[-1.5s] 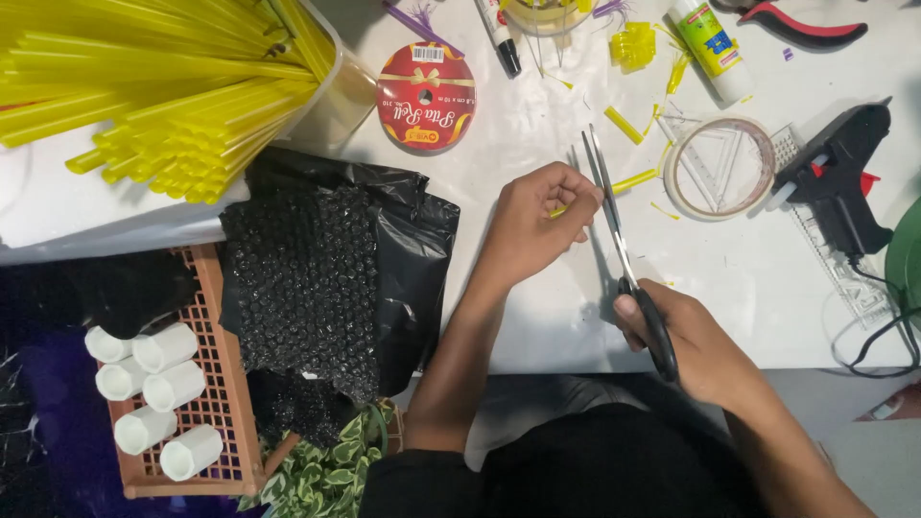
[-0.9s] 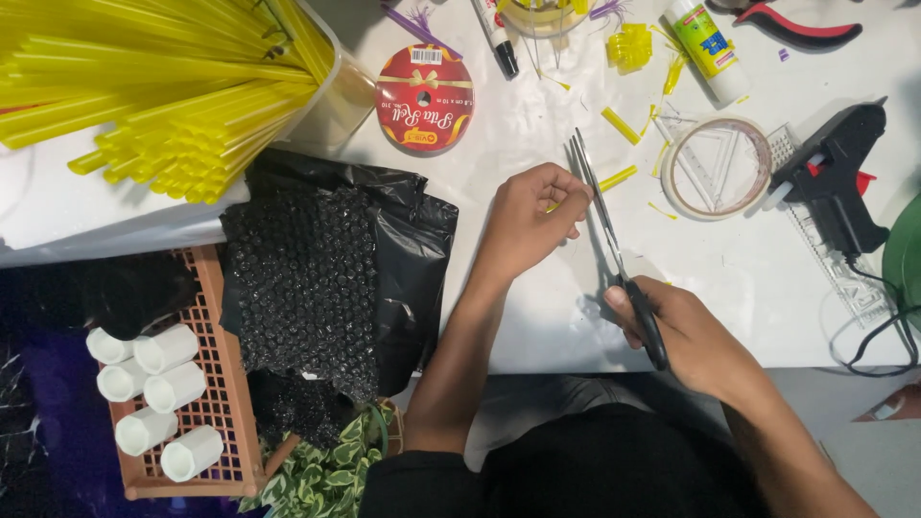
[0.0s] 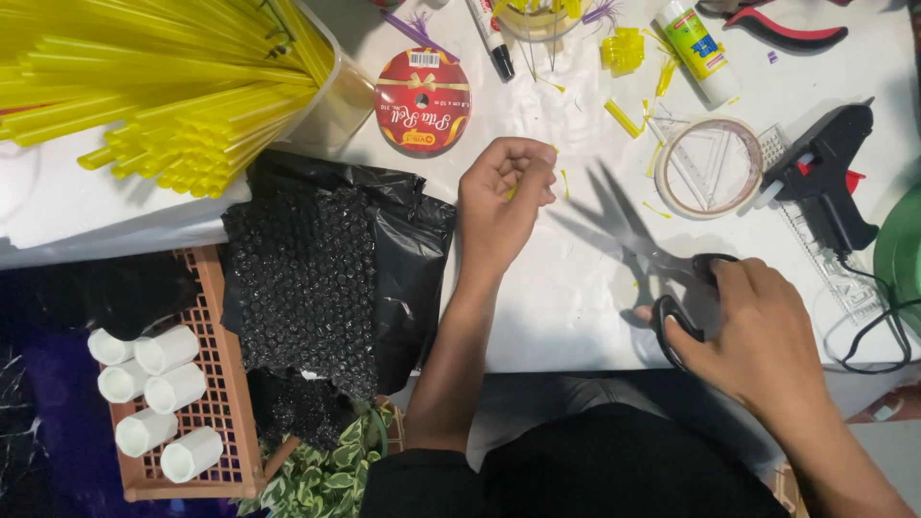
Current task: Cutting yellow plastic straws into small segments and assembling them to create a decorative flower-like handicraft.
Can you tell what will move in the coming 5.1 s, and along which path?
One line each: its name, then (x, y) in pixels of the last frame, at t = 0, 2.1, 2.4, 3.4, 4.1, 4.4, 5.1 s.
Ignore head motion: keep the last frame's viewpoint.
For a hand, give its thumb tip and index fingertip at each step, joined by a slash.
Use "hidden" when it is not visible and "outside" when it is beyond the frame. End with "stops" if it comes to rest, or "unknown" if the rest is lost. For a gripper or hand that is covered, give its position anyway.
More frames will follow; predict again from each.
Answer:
black-handled scissors: (655, 262) (641, 241) stops
partly cut yellow straw: (518, 187) (523, 191) (522, 190) (519, 188) (570, 211) (586, 204) (548, 153)
short yellow straw segment: (622, 118) (622, 118) (622, 118) (580, 126) stops
left hand: (541, 167)/(551, 160) (552, 158)/(551, 158) (553, 154)/(552, 154) (554, 147)/(554, 146) (615, 195)/(619, 193) (611, 201)/(615, 198) (547, 152)/(542, 130)
right hand: (661, 318)/(709, 268) outside/(732, 17) (645, 120)/(664, 134) (600, 128)/(603, 114) (632, 192)/(628, 180) (639, 182)/(631, 178) (587, 142)/(579, 132)

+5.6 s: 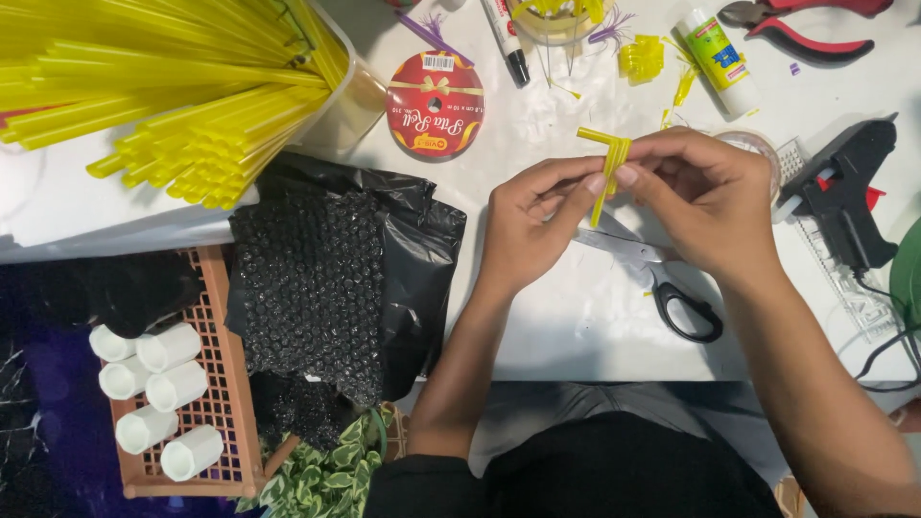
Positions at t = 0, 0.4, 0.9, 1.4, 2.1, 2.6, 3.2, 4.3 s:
partly cut yellow straw: (603, 190) (603, 190) (604, 192) (605, 195) (610, 193) (632, 161) (628, 160) (624, 160)
short yellow straw segment: (617, 165) (617, 165) (615, 171) (620, 172) (625, 170) (642, 160) (637, 161) (633, 161)
left hand: (598, 184)/(605, 162) (602, 184)/(611, 161) (602, 185)/(610, 162) (605, 186)/(615, 160) (613, 186)/(607, 172) (625, 194)/(621, 188) (615, 187)/(618, 189) (617, 184)/(619, 189)
right hand: (620, 173)/(622, 155) (620, 171)/(624, 154) (616, 167)/(613, 143) (623, 146)/(624, 137) (629, 135)/(633, 129) (652, 120)/(656, 116) (643, 122)/(649, 118) (643, 121)/(646, 117)

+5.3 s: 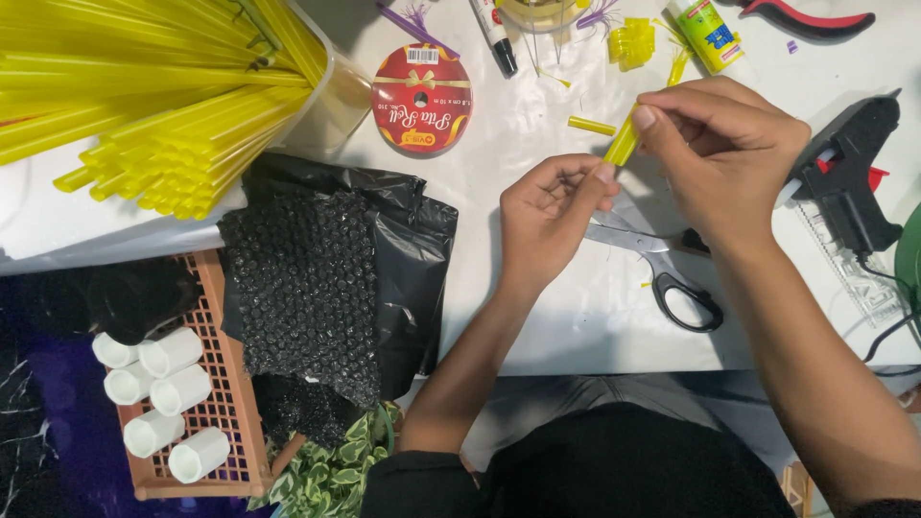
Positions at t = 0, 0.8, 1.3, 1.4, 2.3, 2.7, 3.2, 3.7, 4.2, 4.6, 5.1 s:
black-handled scissors: (651, 245) (651, 245) (651, 245) (651, 245) (651, 245) (651, 245) (651, 245) (674, 283) (729, 289) (697, 281) (687, 278)
partly cut yellow straw: (617, 145) (615, 144) (615, 144) (616, 144) (617, 145) (588, 123) (608, 136) (619, 143) (634, 154) (655, 174) (662, 190)
short yellow straw segment: (626, 147) (624, 145) (624, 146) (624, 146) (625, 147) (632, 119) (611, 110) stops
left hand: (605, 173)/(608, 167) (601, 170)/(605, 164) (603, 170)/(608, 171) (602, 170)/(608, 171) (602, 171)/(609, 172) (569, 162)/(575, 156) (583, 172)/(587, 171) (590, 178)/(595, 171) (603, 184)/(607, 188) (617, 205)/(624, 210) (625, 211)/(625, 221)
right hand: (639, 103)/(645, 101) (634, 104)/(641, 99) (635, 102)/(639, 101) (635, 103)/(639, 102) (634, 107)/(638, 105) (626, 98)/(636, 94) (689, 310)/(712, 245) (716, 355)/(737, 293) (718, 340)/(760, 332) (686, 323)/(730, 330) (677, 315)/(717, 330)

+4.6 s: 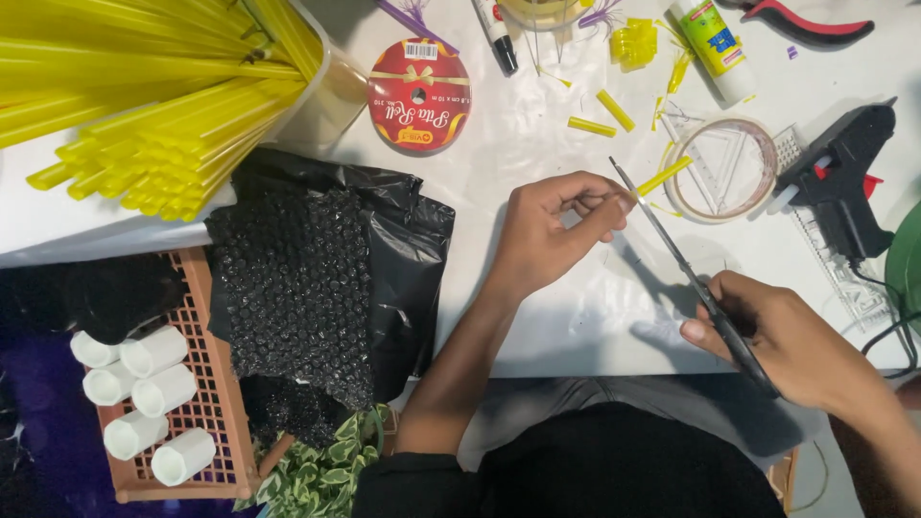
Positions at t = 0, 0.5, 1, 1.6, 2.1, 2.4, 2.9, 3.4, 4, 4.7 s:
black-handled scissors: (696, 285) (687, 281) (680, 282) (669, 284) (674, 266) (639, 263) (618, 259) stops
partly cut yellow straw: (661, 177) (667, 193) (660, 191) (631, 187) (631, 91) stops
tiny yellow straw offcut: hidden hidden hidden hidden hidden (556, 134) (546, 132) (589, 125) (592, 146) (612, 124)
left hand: (620, 207)/(627, 213) (629, 214)/(628, 223) (623, 214)/(622, 223) (609, 213)/(609, 219) (562, 166)/(566, 160) (553, 149)/(555, 126) (555, 145)/(542, 118) (559, 143)/(553, 119) (587, 158)/(571, 127) (502, 130)/(510, 108)
right hand: (684, 326)/(728, 334) (675, 318)/(715, 333) (670, 316)/(708, 332) (652, 308)/(706, 330) (650, 310)/(709, 306) (652, 311)/(706, 257) (643, 260)/(651, 224) (596, 135)/(593, 117) (580, 160)/(589, 138) (614, 131)/(614, 110)

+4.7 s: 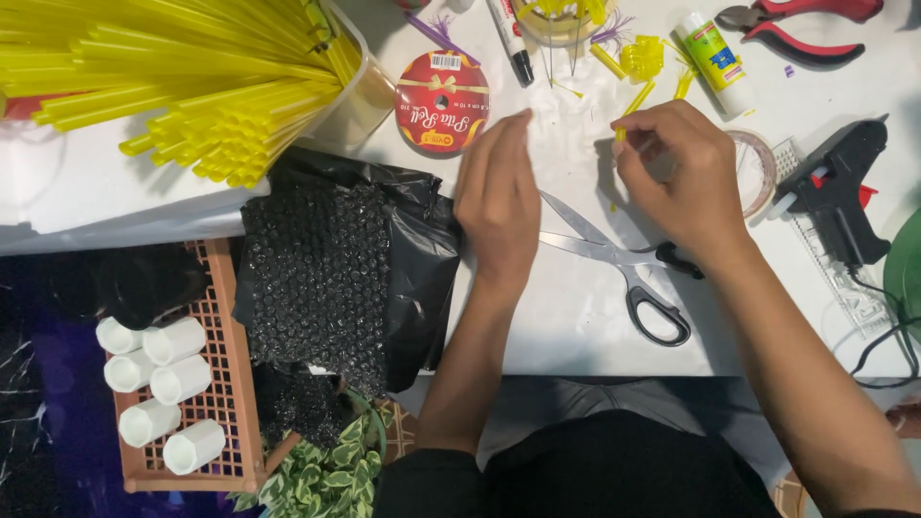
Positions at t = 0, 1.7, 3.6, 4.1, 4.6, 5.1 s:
left hand: (519, 133)/(527, 113) (568, 122)/(554, 96) (560, 124)/(555, 86) (553, 132)/(550, 87) (554, 130)/(555, 86) (546, 128)/(555, 94)
right hand: (622, 141)/(622, 121) outside (367, 22)/(381, 20) unknown

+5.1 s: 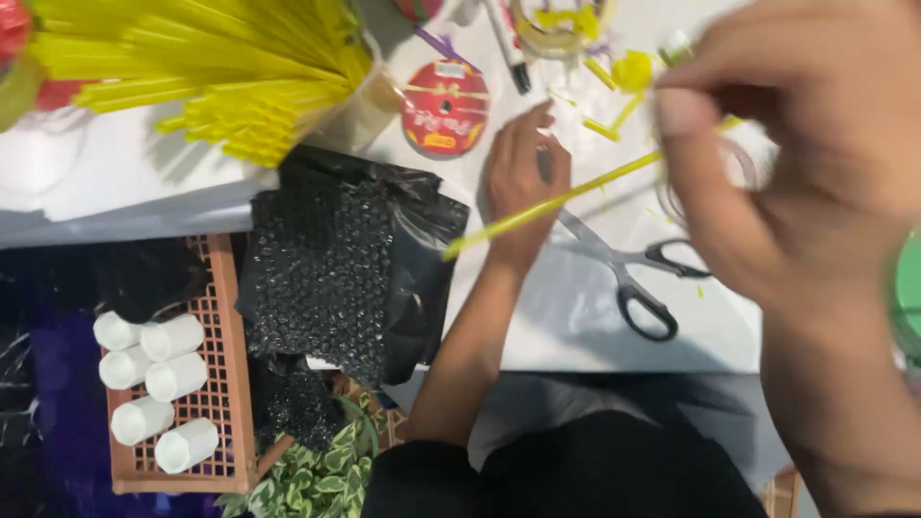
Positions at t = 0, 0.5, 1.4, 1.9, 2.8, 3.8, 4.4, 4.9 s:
short yellow straw segment: (600, 129) (600, 129) (600, 129) (600, 129) (657, 187) (670, 193) stops
long yellow straw: (590, 186) (658, 297) (651, 223) (552, 210) (603, 228) (614, 255) (615, 247) (646, 203)
left hand: (541, 141)/(549, 109) (534, 138)/(536, 108) (650, 231)/(646, 199) (566, 194)/(575, 168) (624, 203)/(631, 183) (645, 221)/(650, 208) (649, 223)/(650, 203) (645, 213)/(643, 208)
right hand: (678, 95)/(694, 83) (563, 342)/(591, 327) (660, 180)/(664, 175) (661, 151)/(657, 140) (653, 185)/(666, 168) (666, 198)/(683, 160) (678, 179)/(696, 154) (670, 180)/(690, 154)

